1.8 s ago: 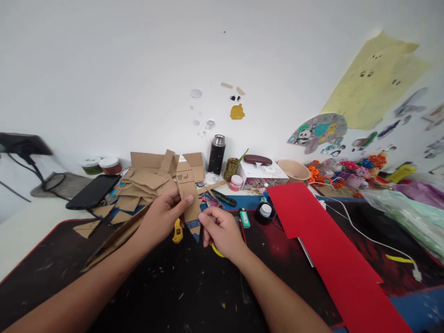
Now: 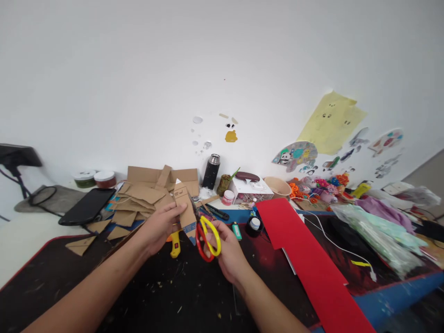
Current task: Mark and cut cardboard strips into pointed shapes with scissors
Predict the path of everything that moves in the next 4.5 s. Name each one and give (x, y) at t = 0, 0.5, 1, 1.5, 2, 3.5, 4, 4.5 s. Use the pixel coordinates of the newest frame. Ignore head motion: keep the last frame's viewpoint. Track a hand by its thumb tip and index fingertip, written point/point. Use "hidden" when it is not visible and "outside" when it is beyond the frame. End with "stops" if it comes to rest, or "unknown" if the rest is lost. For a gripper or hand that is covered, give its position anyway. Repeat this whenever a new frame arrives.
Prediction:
printed cardboard strip with pointed end: (186, 211) (187, 211) (158, 188) (167, 194) (177, 199) (179, 201) (177, 210) (179, 210)
scissors with red and yellow handles: (204, 229) (193, 242) (200, 236) (198, 245) (200, 246) (199, 247) (196, 252) (191, 257)
left hand: (191, 204)/(191, 207) (193, 203)/(192, 206) (166, 184)/(164, 191) unknown
right hand: (204, 233)/(208, 232) (187, 235)/(183, 238) (203, 237)/(184, 237) (185, 244)/(182, 248) (182, 245)/(184, 249) (183, 245)/(187, 251) (183, 251)/(183, 256) (176, 256)/(178, 260)

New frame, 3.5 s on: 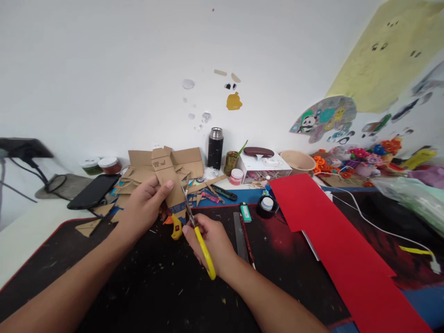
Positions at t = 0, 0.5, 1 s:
printed cardboard strip with pointed end: (169, 181) (167, 192) (169, 191)
scissors with red and yellow handles: (196, 231) (194, 236) (189, 241)
right hand: (180, 229)/(185, 235) (181, 235)/(182, 239) (175, 239)/(177, 243)

